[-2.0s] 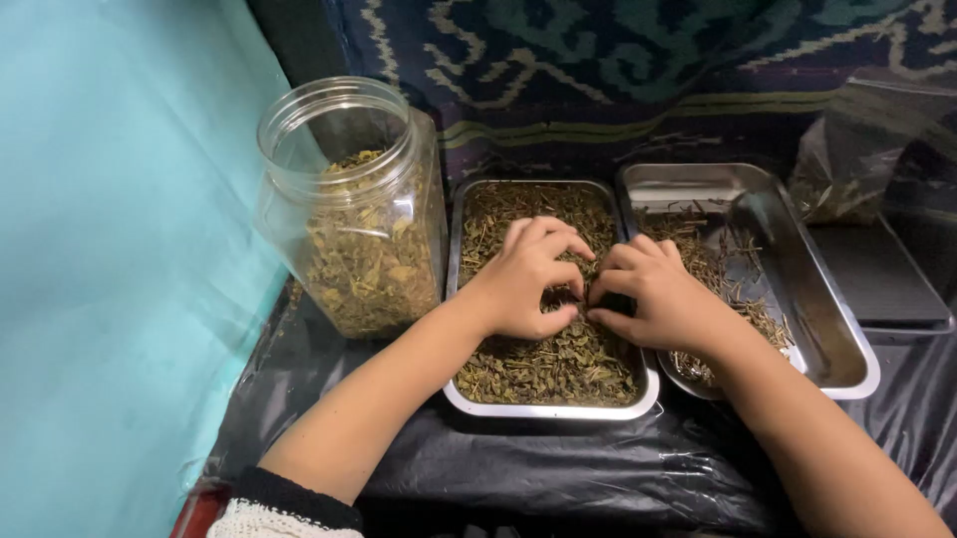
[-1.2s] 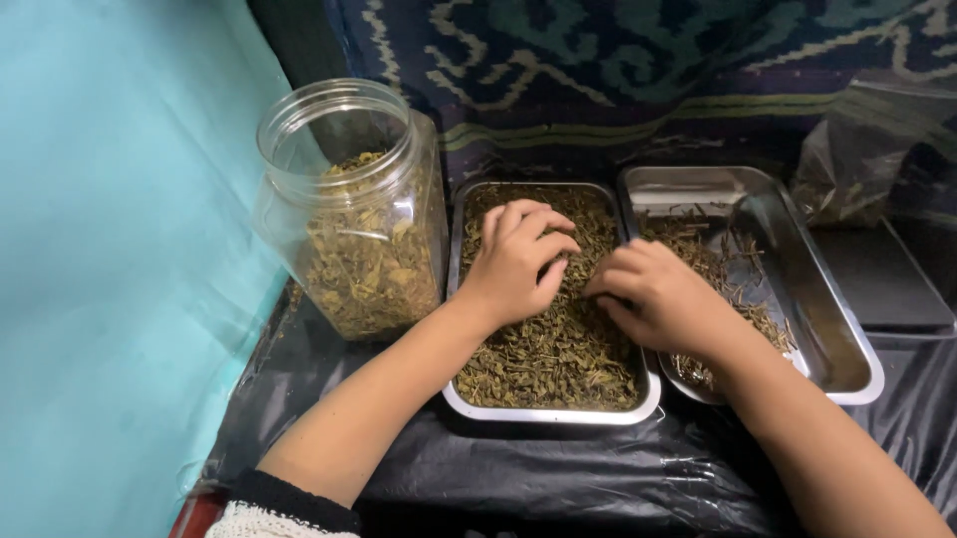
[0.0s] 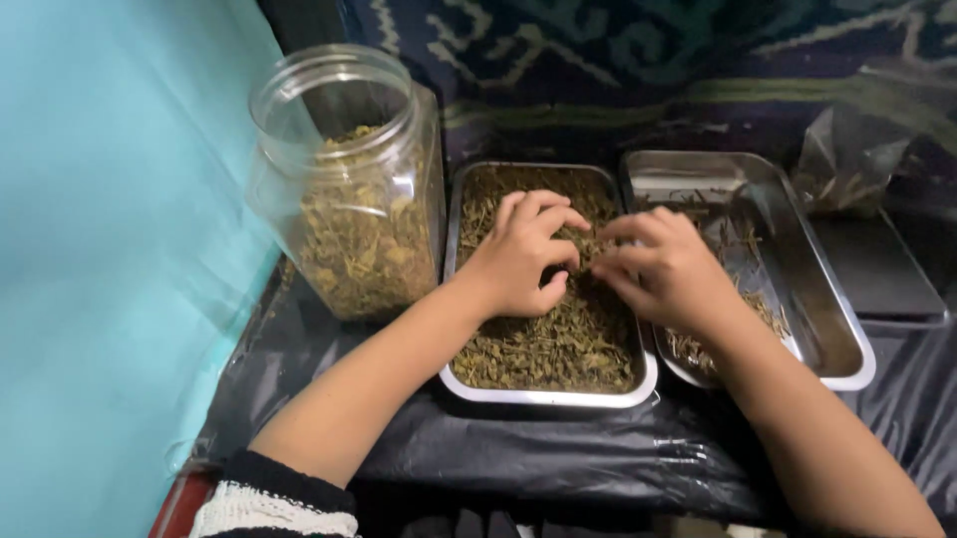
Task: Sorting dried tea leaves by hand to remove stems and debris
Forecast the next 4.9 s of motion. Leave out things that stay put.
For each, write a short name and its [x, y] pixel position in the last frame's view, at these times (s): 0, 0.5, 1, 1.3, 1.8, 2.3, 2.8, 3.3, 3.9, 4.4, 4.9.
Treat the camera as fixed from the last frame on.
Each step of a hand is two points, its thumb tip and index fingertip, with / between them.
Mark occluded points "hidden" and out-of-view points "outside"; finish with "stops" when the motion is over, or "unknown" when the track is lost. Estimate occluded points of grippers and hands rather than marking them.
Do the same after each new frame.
left hand: [561, 276]/[563, 269] [564, 300]/[550, 291] [568, 278]/[557, 275] [572, 277]/[561, 275] [585, 268]/[576, 266] [538, 227]/[538, 219] [572, 261]/[551, 255] [589, 263]/[578, 258] [601, 273]/[597, 270] [576, 238]/[564, 242] [558, 238]/[548, 240]
right hand: [600, 273]/[608, 270] [630, 249]/[642, 246] [607, 291]/[613, 274] [607, 284]/[613, 278] [594, 279]/[596, 268] [657, 241]/[684, 237] [606, 276]/[598, 247] [601, 271]/[605, 259] [595, 278]/[593, 269] [622, 264]/[642, 265] [637, 251]/[653, 249]

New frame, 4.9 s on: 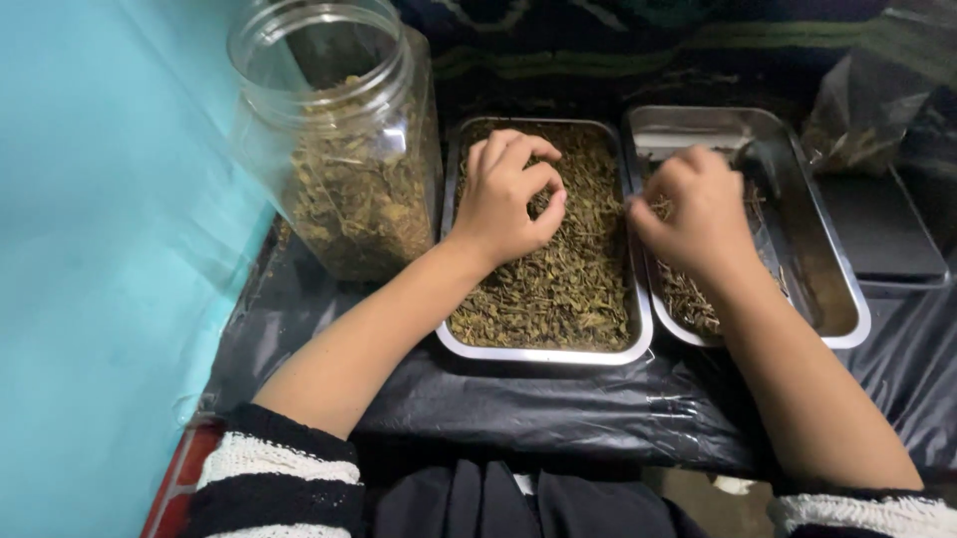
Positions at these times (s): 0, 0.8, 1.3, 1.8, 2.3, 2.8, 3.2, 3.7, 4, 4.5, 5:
left hand: [559, 194]/[548, 195] [551, 190]/[547, 192] [531, 189]/[519, 184] [564, 209]/[573, 193] [561, 209]/[563, 204] [559, 210]/[562, 206] [558, 213]/[564, 212] [555, 213]/[560, 211] [549, 187]/[552, 179] [545, 184]/[527, 170] [560, 205]/[566, 209]
right hand: [640, 208]/[656, 205] [604, 243]/[600, 222] [600, 234]/[599, 223] [607, 223]/[599, 213] [599, 249]/[599, 240] [602, 230]/[598, 226] [606, 221]/[607, 216] [625, 208]/[621, 188] [667, 192]/[669, 183] [615, 224]/[618, 212] [598, 243]/[597, 233]

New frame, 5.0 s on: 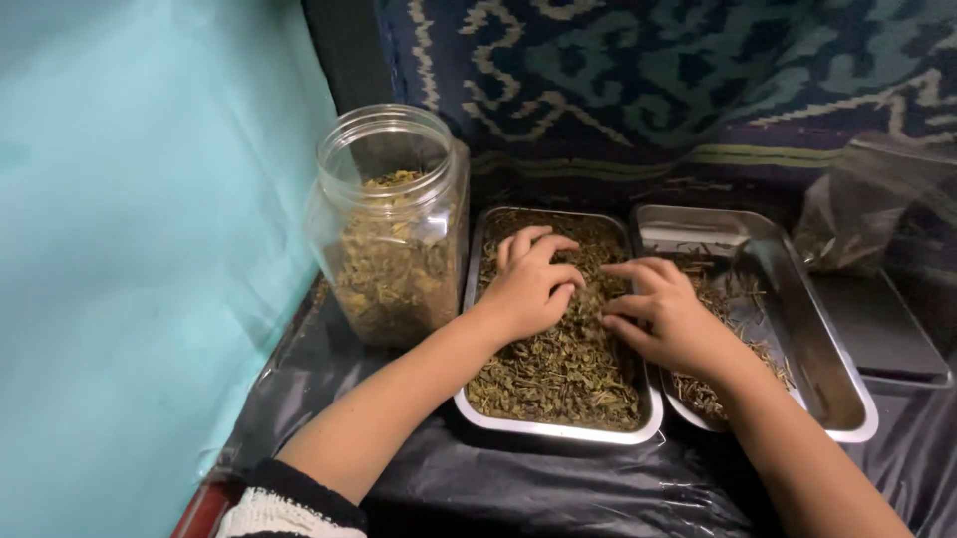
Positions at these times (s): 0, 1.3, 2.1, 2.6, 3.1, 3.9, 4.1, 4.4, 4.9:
left hand: [570, 287]/[575, 291] [560, 276]/[569, 282] [561, 277]/[569, 282] [561, 280]/[568, 282] [564, 283]/[572, 282] [578, 304]/[576, 296] [573, 324]/[578, 307] [574, 312]/[573, 321] [582, 283]/[582, 282]
right hand: [605, 323]/[604, 314] [614, 320]/[615, 309] [617, 316]/[615, 304] [619, 315]/[615, 301] [616, 307]/[616, 301] [618, 305]/[614, 294] [633, 289]/[628, 279] [658, 293]/[652, 293] [633, 295]/[623, 278]

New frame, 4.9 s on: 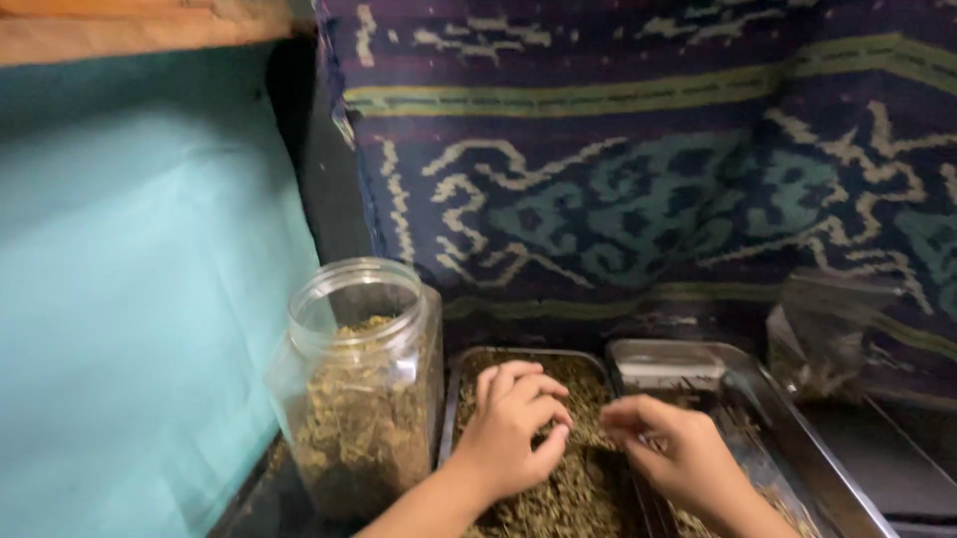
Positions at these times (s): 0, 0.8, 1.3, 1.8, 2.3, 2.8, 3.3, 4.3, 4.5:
small dried tea leaf: hidden hidden [588, 446] [597, 444] [494, 331] hidden hidden hidden hidden
left hand: [563, 427]/[563, 426] [562, 426]/[567, 416] [579, 448]/[574, 440] [601, 455]/[593, 444] [481, 332]/[487, 327] [439, 290]/[439, 286] [500, 456]/[504, 433] [539, 430]/[533, 433] [540, 430]/[542, 434]
right hand: [620, 437]/[606, 419] [642, 416]/[666, 434] [596, 460]/[592, 446] [598, 454]/[598, 441] [591, 482]/[587, 472] [605, 467]/[594, 462] [599, 476]/[581, 454] [595, 470]/[586, 467] [607, 462]/[590, 461]

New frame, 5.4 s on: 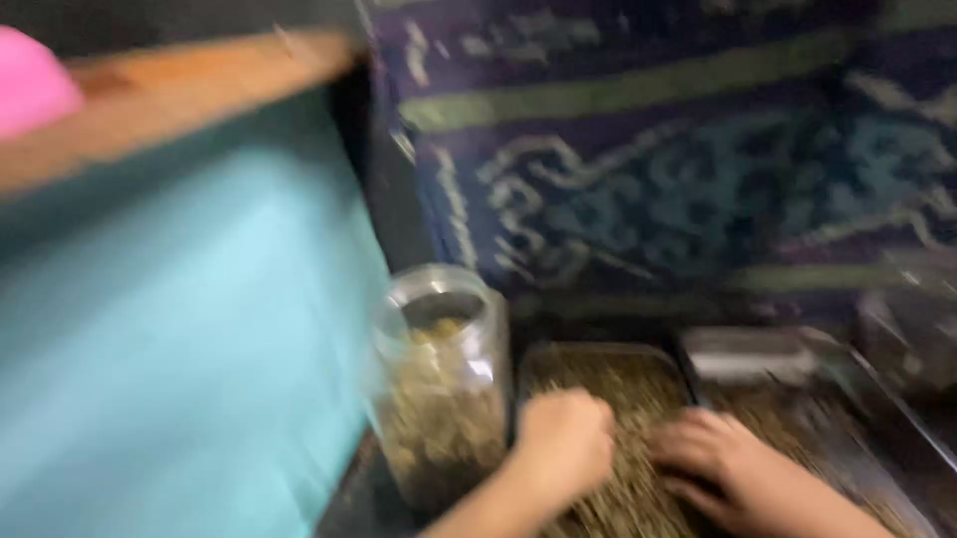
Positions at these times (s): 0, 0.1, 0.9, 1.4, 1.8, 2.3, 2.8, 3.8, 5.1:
left hand: [601, 438]/[590, 442] [590, 434]/[582, 434] [607, 420]/[613, 408] [585, 435]/[565, 400] [555, 481]/[548, 387] [574, 448]/[556, 415] [560, 472]/[552, 418] [577, 411]/[580, 388] [588, 427]/[589, 404]
right hand: [660, 487]/[643, 456] [647, 473]/[639, 458] [637, 445]/[611, 430] [689, 398]/[703, 370] [642, 466]/[653, 461] [644, 446]/[635, 436] [639, 469]/[607, 436] [654, 428]/[655, 423] [644, 457]/[629, 448]

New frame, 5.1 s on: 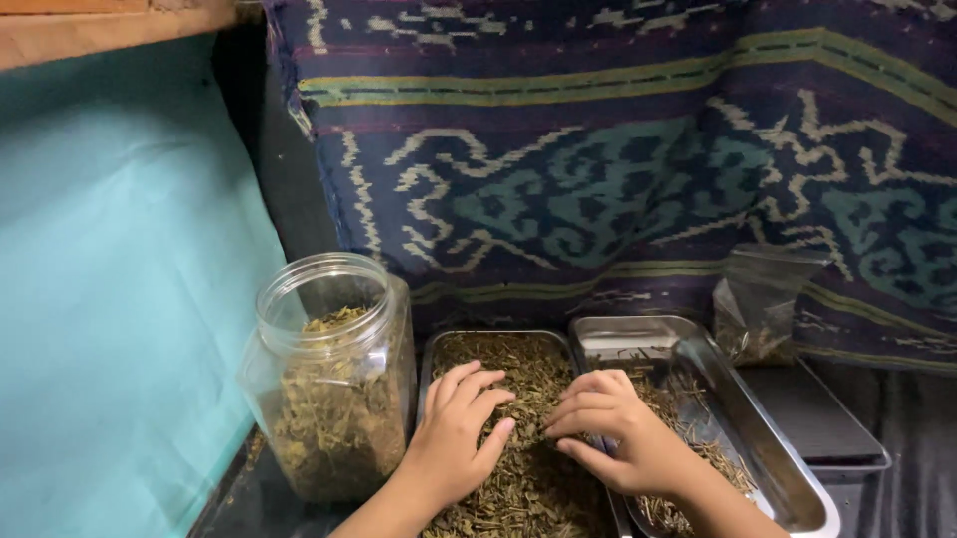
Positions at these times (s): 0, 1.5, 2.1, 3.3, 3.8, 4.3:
right hand: [558, 447]/[546, 439] [561, 422]/[554, 417] [609, 395]/[605, 363] [546, 462]/[527, 441] [556, 435]/[540, 416] [558, 431]/[544, 414]

